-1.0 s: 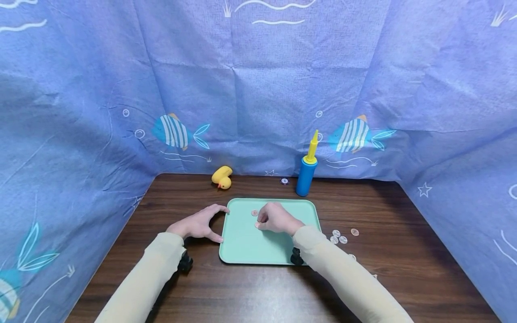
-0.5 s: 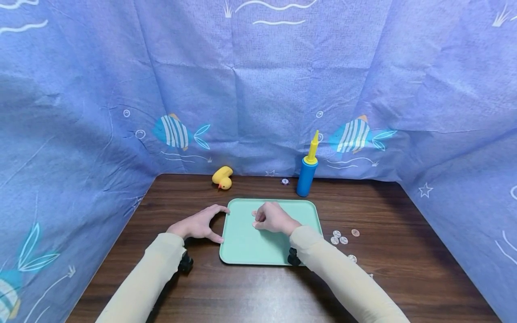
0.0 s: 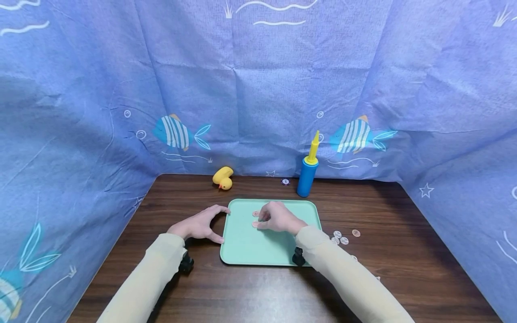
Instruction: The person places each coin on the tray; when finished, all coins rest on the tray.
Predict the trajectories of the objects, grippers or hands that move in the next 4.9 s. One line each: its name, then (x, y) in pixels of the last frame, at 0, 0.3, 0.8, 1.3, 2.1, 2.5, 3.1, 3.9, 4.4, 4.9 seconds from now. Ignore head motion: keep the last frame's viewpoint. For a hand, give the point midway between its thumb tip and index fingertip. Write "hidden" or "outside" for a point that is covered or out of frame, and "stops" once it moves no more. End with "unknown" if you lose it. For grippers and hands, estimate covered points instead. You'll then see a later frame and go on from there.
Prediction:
right hand: (258, 225) (274, 224) (302, 222) (327, 226) (356, 238) (359, 237) (360, 237) (360, 237) (355, 236) (354, 234)

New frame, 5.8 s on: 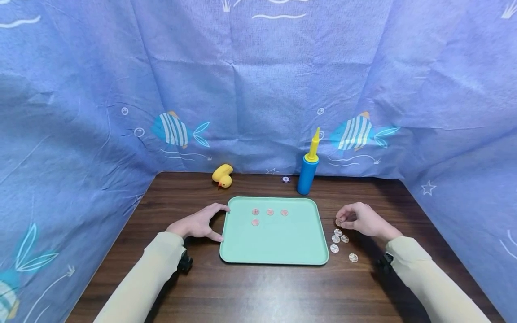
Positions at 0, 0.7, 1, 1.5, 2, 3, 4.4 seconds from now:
copper coin: (338, 222) (304, 218) (293, 219) (280, 222) (274, 223) stops
right hand: (341, 224) (306, 220) (296, 220) (282, 224) (273, 225) (270, 225) (321, 222)

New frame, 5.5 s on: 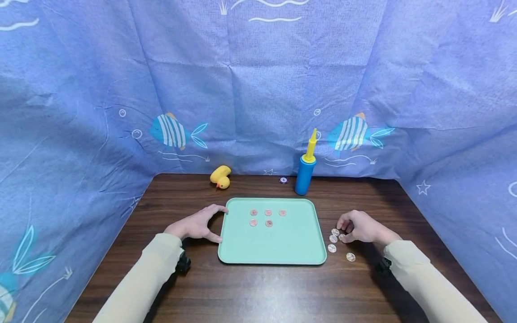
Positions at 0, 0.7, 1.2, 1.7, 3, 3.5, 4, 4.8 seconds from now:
silver coin: (342, 237) (342, 233) (343, 233) (343, 232) (335, 226) (319, 223) (301, 222) (287, 223)
right hand: (342, 238) (343, 234) (343, 234) (344, 235) (336, 228) (319, 225) (302, 225) (287, 226)

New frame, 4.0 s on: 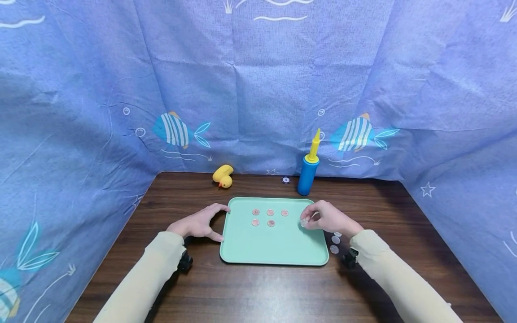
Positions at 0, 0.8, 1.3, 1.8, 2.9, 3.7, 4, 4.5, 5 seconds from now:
silver coin: (304, 223) (289, 224) stops
right hand: (305, 225) (290, 227) (288, 226) (289, 226) (289, 225) (330, 227) (339, 234) stops

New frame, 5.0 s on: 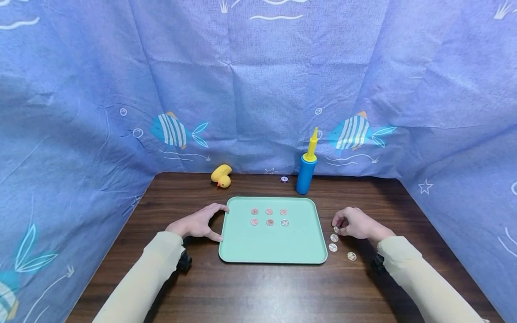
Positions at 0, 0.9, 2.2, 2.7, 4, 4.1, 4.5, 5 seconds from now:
silver coin: (336, 230) (336, 229) (337, 229) (337, 226) (285, 223) (281, 225) (267, 231) (259, 234)
right hand: (338, 232) (338, 231) (338, 231) (338, 227) (286, 224) (282, 225) (268, 231) (259, 234)

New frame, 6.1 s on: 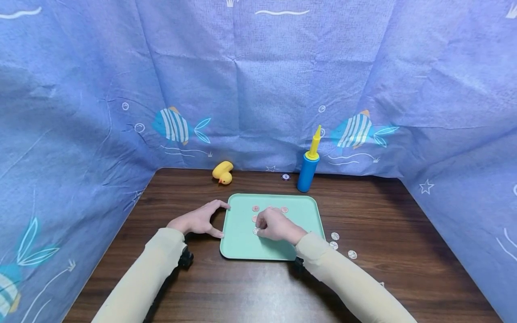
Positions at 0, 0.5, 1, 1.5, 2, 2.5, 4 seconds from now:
right hand: (257, 233) (256, 232) (258, 231) (291, 221) (323, 224) (332, 236) (335, 233)

